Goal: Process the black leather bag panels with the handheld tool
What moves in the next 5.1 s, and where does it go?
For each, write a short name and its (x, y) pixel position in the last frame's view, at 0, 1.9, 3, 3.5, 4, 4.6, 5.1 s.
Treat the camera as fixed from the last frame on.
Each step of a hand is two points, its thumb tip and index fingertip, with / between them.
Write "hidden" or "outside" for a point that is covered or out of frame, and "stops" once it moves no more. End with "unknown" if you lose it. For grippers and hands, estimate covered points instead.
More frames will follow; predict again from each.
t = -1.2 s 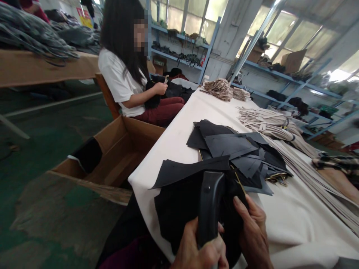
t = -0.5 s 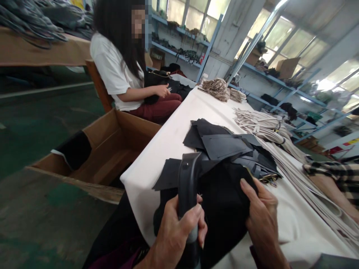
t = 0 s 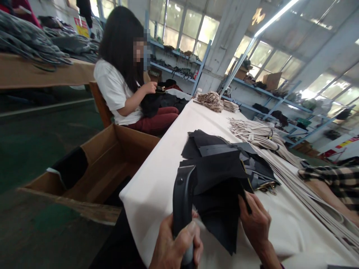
black handheld electric trimmer: (183, 205) (196, 215) (182, 207) (188, 202) (186, 206) (184, 210) (197, 217)
black bag panel with gold zipper: (218, 193) (172, 186) (161, 186) (163, 187) (204, 216) (201, 226) (213, 224)
left hand: (194, 219)/(197, 218) (212, 239)/(203, 230) (198, 228)/(193, 224) (207, 220)/(201, 218) unknown
right hand: (239, 198)/(237, 191) (205, 201)/(201, 185) (202, 194)/(196, 186) (206, 202)/(199, 195) (226, 191)/(231, 180) (226, 222)/(219, 213) (245, 214)/(238, 209)

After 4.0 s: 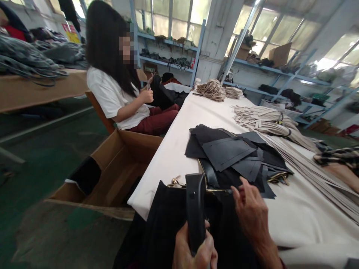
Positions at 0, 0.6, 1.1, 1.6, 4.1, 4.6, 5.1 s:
black handheld electric trimmer: (190, 212) (188, 216) (202, 223) hidden (172, 222) hidden hidden
black bag panel with gold zipper: (210, 217) (209, 226) (220, 224) (201, 224) (195, 218) (197, 190) (180, 204)
right hand: (231, 190)/(236, 178) (234, 222)/(226, 212) (253, 214)/(245, 208) (250, 207)/(243, 203) (186, 193)/(192, 192) (208, 174)/(215, 179) (211, 186)/(214, 190)

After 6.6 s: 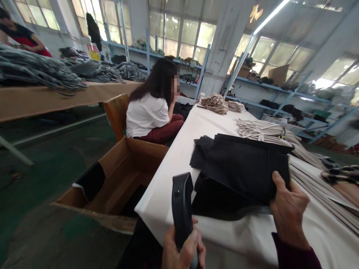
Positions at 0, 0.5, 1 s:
black handheld electric trimmer: (183, 211) (184, 217) (184, 219)
black bag panel with gold zipper: (244, 172) (223, 209) (235, 163)
left hand: (197, 225)/(196, 223) (199, 237)/(199, 231) (200, 242)/(199, 234)
right hand: (272, 174)/(272, 172) (238, 199)/(240, 201) (243, 183)/(250, 198)

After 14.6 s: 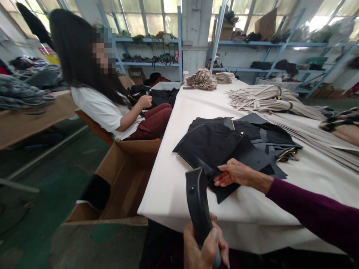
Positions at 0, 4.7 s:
black handheld electric trimmer: (199, 208) (194, 199)
black bag panel with gold zipper: (216, 153) (208, 144)
left hand: (215, 225)/(214, 220) (208, 202)/(205, 202)
right hand: (215, 168)/(217, 179) (207, 167)/(200, 164)

